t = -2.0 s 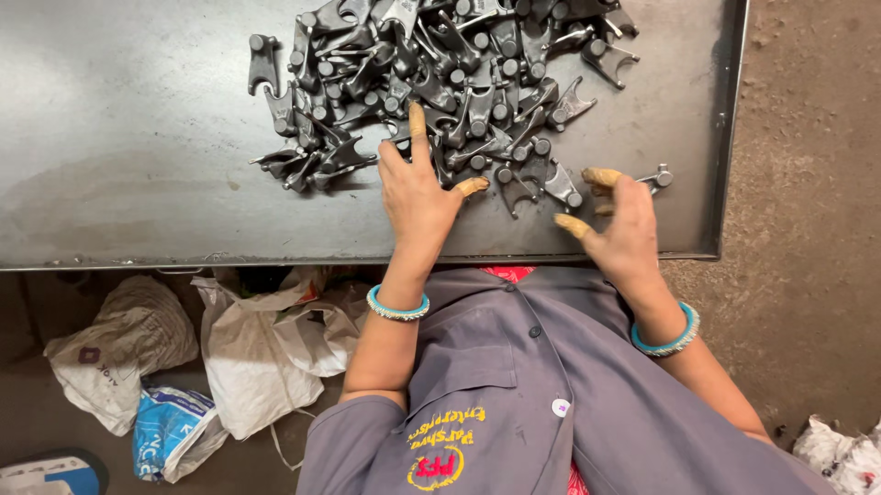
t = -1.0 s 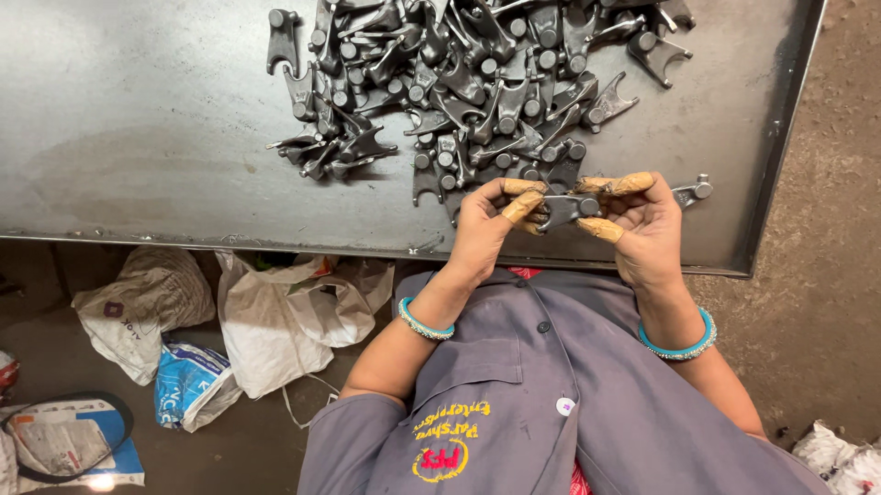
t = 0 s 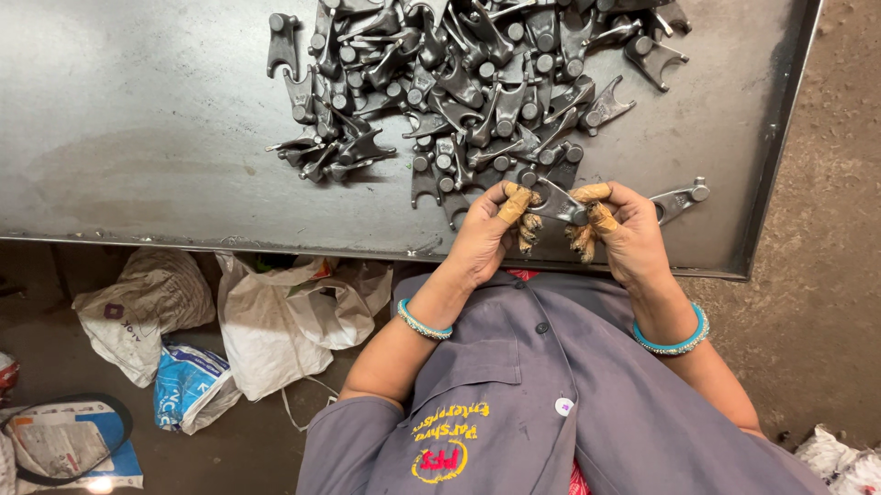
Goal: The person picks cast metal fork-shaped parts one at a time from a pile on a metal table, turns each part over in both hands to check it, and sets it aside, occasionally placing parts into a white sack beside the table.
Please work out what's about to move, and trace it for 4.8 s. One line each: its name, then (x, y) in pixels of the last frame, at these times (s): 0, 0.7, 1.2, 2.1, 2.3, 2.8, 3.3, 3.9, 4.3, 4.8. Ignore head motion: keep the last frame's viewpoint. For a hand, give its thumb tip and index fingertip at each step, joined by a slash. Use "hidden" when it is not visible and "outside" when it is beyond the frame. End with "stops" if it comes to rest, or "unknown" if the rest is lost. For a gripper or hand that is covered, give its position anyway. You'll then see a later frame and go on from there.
cast metal fork part: (562, 205) (553, 187) (345, 205) hidden hidden hidden hidden hidden hidden hidden
cast metal fork part: (566, 165) (566, 165) (566, 165) (588, 189) (585, 184) (576, 187) (590, 119) hidden hidden hidden
cast metal fork part: (526, 180) (526, 180) (526, 180) (526, 180) (526, 180) (526, 180) (526, 180) (542, 198) (586, 179) (576, 193)
cast metal fork part: (453, 199) (453, 199) (453, 199) (453, 199) (453, 199) (453, 199) (450, 184) (474, 194) (495, 194) (532, 200)
left hand: (526, 198)/(527, 193) (526, 178)/(530, 183) (345, 220)/(335, 223) (117, 259)/(110, 265) (131, 199)/(116, 197) (418, 141)/(390, 118) (462, 202)/(440, 159) (474, 212)/(455, 176) (498, 212)/(471, 183) (531, 217)/(511, 194)
right hand: (593, 203)/(579, 196) (575, 198)/(569, 187) (591, 193)/(573, 157) (578, 206)/(614, 178) (598, 189)/(609, 176) (608, 175)/(593, 184) (565, 145)/(589, 99) (545, 212)/(555, 184) (607, 181)/(601, 170) (587, 194)/(585, 176)

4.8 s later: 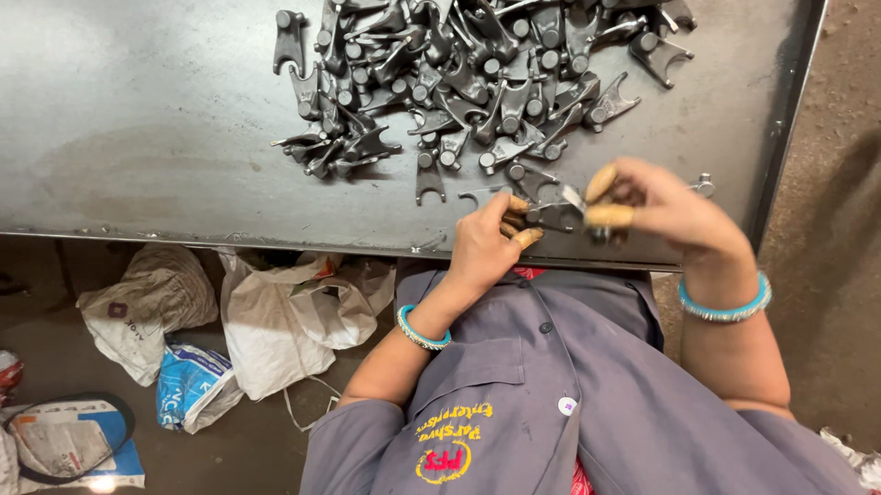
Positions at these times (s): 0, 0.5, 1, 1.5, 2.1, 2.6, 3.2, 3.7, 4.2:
cast metal fork part: (541, 216) (535, 212) (513, 210) (205, 264) hidden hidden hidden hidden hidden
cast metal fork part: (530, 179) (530, 179) (530, 179) (506, 198) (545, 185) (560, 213) hidden hidden hidden
cast metal fork part: hidden hidden hidden (559, 133) (559, 133) (559, 133) (555, 142) (571, 188) (589, 188)
left hand: (540, 232)/(520, 210) (493, 197)/(488, 185) (527, 215)/(510, 185) (171, 278)/(162, 284) (181, 264)/(167, 264) (369, 172)/(352, 158) (504, 231)/(496, 151) (510, 222)/(503, 159) (527, 222)/(520, 160)
right hand: (595, 210)/(593, 192) (546, 229)/(538, 200) (527, 230)/(536, 188) (535, 207)/(533, 180) (568, 193)/(582, 160) (574, 204)/(566, 185) (532, 162)/(560, 120) (563, 207)/(588, 176) (592, 204)/(616, 179)

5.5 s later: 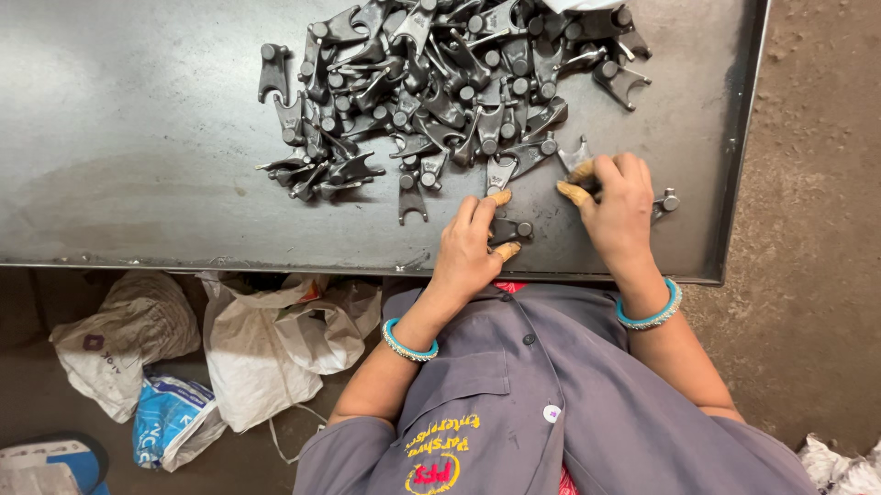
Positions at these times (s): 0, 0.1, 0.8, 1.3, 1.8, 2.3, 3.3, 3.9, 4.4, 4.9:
cast metal fork part: (511, 230) (511, 230) (531, 221) (525, 221) (526, 222) (539, 224) hidden hidden hidden hidden
cast metal fork part: (577, 162) (577, 174) (582, 189) (555, 212) hidden hidden hidden hidden hidden hidden
cast metal fork part: (531, 154) (531, 154) (531, 154) (531, 154) (531, 154) (531, 154) (536, 148) (553, 192) (568, 200) (628, 40)
cast metal fork part: (498, 173) (498, 173) (498, 173) (498, 173) (498, 173) (498, 173) (498, 173) (504, 167) (517, 186) (513, 212)
left hand: (516, 248)/(505, 195) (522, 246)/(510, 196) (519, 226)/(507, 214) (509, 225)/(500, 216) (493, 223)/(482, 202) (496, 214)/(491, 195) (515, 221)/(506, 180) (516, 222)/(509, 188) (522, 232)/(520, 204) (490, 215)/(481, 199)
right hand: (563, 187)/(585, 176) (570, 195)/(588, 187) (617, 192)/(592, 187) (572, 212)/(575, 204) (532, 239)/(538, 199) (553, 234)/(562, 207) (538, 170)/(538, 152) (551, 211)/(570, 196) (600, 185)/(585, 194) (635, 101)/(648, 85)

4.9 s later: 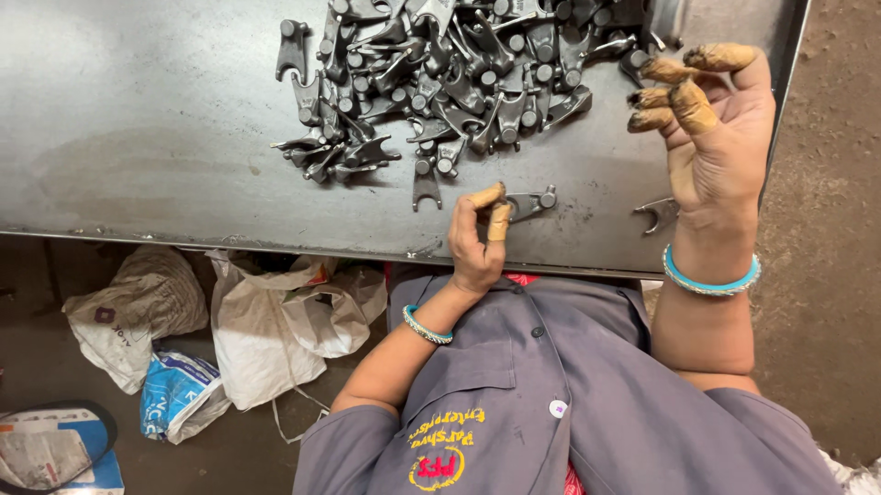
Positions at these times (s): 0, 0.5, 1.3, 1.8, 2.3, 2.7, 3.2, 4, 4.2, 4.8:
cast metal fork part: (529, 205) (548, 204) (579, 166) hidden hidden hidden hidden hidden hidden hidden
cast metal fork part: (569, 107) (569, 107) (569, 107) (566, 143) (564, 189) (566, 195) (562, 195) hidden hidden hidden
cast metal fork part: (509, 118) (509, 118) (509, 118) (509, 118) (509, 118) (509, 118) (509, 118) (530, 181) (537, 200) (549, 198)
left hand: (504, 208)/(496, 191) (502, 206)/(495, 182) (519, 217)/(509, 196) (507, 223)/(501, 197) (513, 215)/(504, 193) (532, 220)/(518, 188) (525, 216)/(516, 194) (496, 218)/(487, 193) (503, 210)/(489, 190) (521, 211)/(516, 184)
right hand: (665, 94)/(680, 77) (554, 207)/(563, 199) (589, 159)/(595, 158) (577, 158)/(569, 137) (564, 205)/(583, 174) (597, 184)/(584, 190) (571, 195)/(577, 191) (545, 213)/(543, 188) (555, 222)/(568, 183) (574, 211)/(569, 193)

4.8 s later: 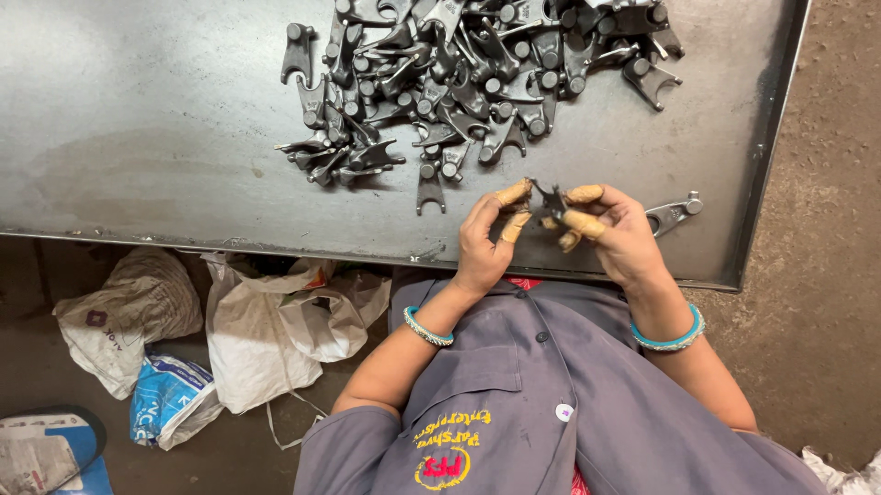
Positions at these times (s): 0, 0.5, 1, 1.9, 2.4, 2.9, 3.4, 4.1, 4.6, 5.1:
cast metal fork part: (531, 118) (531, 118) (535, 126) (584, 192) hidden hidden hidden hidden hidden hidden
cast metal fork part: (501, 139) (501, 139) (501, 139) (501, 139) (501, 139) (510, 182) (571, 198) (656, 29) hidden hidden
cast metal fork part: (429, 187) (429, 187) (429, 187) (429, 187) (436, 193) (470, 207) (508, 222) (523, 222) (524, 228) (508, 278)
cast metal fork part: (453, 159) (453, 159) (453, 159) (453, 159) (453, 159) (453, 159) (519, 170) (528, 178) stops
left hand: (523, 216)/(519, 189) (524, 216)/(516, 194) (515, 218)/(513, 197) (513, 214)/(510, 197) (468, 193)/(441, 155) (456, 205)/(427, 130) (513, 229)/(492, 165) (520, 230)/(499, 168) (523, 233)/(500, 173) (527, 246)/(498, 185)
right hand: (575, 216)/(570, 198) (568, 220)/(562, 205) (527, 159)/(535, 121) (606, 186)/(597, 183) (658, 79)/(647, 47) (508, 205)/(518, 189) (584, 210)/(593, 184) (700, 52)/(717, 17) outside outside

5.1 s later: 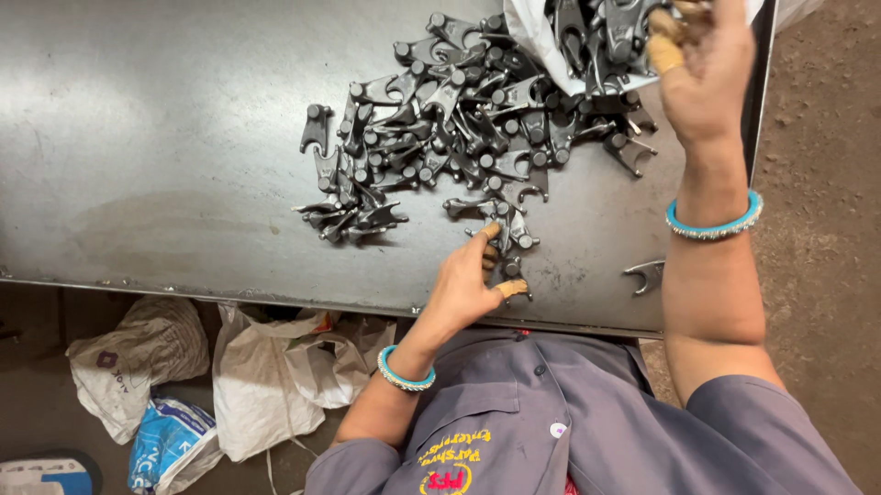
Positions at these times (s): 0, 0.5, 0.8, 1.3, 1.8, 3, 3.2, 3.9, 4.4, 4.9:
white sack of metal parts: (613, 41) (612, 26) outside (582, 47) (607, 180) hidden hidden hidden hidden hidden
left hand: (525, 283)/(497, 228) (543, 56)/(500, 87) (517, 20)/(493, 51) (472, 73)/(458, 96) (459, 202)/(464, 199) outside/(359, 488) outside outside outside outside
right hand: (657, 42)/outside (665, 81)/(664, 101) (674, 36)/(662, 46) (714, 58)/(687, 76) (699, 276)/(659, 271) outside/(491, 488) outside outside outside outside

